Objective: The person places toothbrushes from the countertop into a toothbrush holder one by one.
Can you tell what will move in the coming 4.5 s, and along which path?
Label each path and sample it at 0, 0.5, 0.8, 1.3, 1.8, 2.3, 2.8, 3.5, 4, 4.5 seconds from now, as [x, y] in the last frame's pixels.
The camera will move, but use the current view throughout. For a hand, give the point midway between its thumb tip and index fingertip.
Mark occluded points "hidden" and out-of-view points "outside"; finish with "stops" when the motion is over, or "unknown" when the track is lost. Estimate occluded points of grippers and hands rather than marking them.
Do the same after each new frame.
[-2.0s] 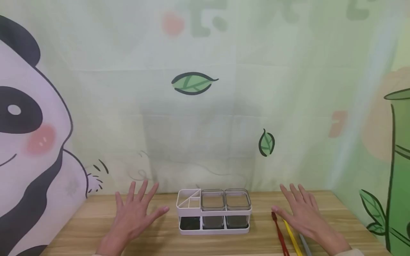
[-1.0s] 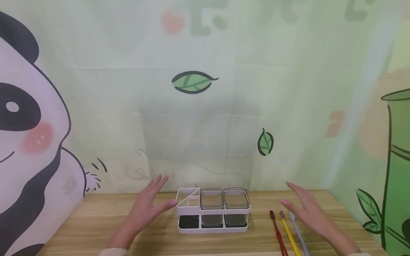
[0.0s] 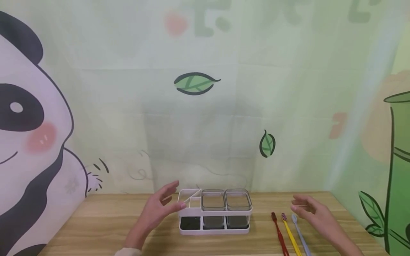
light blue toothbrush: [302, 238] [302, 238] [302, 238] [302, 238] [302, 238] [302, 238] [302, 239] [301, 237] [301, 230] [289, 216]
right hand: [283, 195] [285, 203] [284, 209] [287, 215] [288, 220] [287, 222] [288, 223] [287, 222] [286, 212] [276, 195]

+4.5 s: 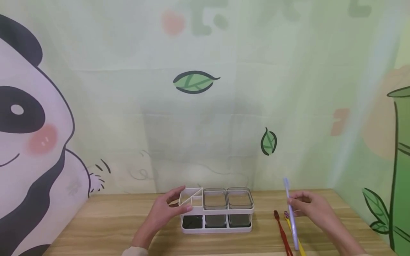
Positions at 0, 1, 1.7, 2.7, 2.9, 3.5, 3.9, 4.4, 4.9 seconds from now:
light blue toothbrush: [291, 214] [250, 188] [231, 179] [209, 173] [206, 173] [199, 175] [197, 180] [197, 189] [196, 195]
right hand: [279, 194] [244, 173] [228, 166] [208, 161] [205, 161] [198, 163] [196, 167] [195, 175] [194, 180]

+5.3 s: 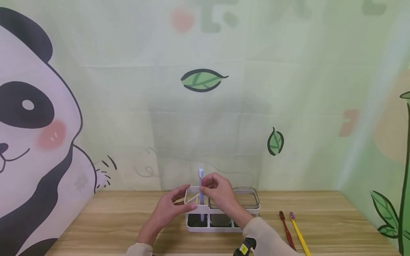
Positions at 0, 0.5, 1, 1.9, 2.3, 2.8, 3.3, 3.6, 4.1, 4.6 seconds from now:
right hand: [199, 181] [198, 182] [198, 183] [197, 182] [199, 180] [216, 176] [232, 178] [245, 179] [261, 184] [271, 187]

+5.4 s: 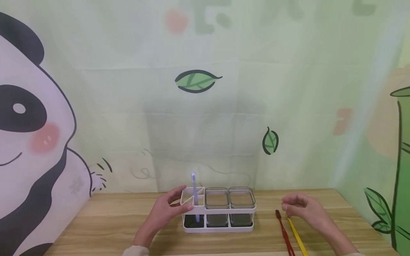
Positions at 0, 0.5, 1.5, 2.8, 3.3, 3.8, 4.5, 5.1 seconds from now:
yellow toothbrush: [297, 235] [297, 235] [297, 235] [298, 235] [295, 225] [277, 209] [248, 191] [227, 180]
right hand: [273, 198] [277, 204] [283, 215] [282, 218] [280, 205] [267, 188] [245, 174] [228, 166]

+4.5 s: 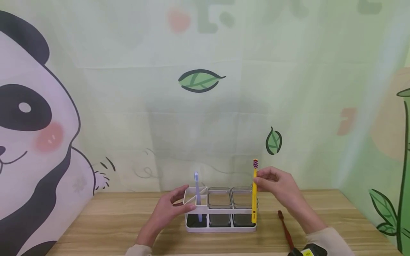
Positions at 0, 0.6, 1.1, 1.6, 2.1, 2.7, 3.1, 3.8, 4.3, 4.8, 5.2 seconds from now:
yellow toothbrush: [254, 191] [234, 180] [220, 173] [211, 173] [207, 179] [205, 190] [204, 196] [204, 199] stops
right hand: [248, 174] [231, 166] [218, 161] [211, 160] [206, 165] [202, 175] [202, 179] [202, 184] [202, 185] [203, 184] [207, 182]

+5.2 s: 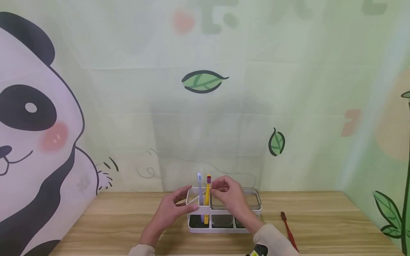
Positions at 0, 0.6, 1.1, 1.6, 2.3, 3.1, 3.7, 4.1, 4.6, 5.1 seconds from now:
red toothbrush: [290, 235] [290, 235] [290, 235] [290, 235] [290, 235] [290, 235] [297, 236] [297, 236] stops
right hand: [209, 183] [230, 177] [252, 179] [266, 184] [275, 196] [280, 211] [279, 216] stops

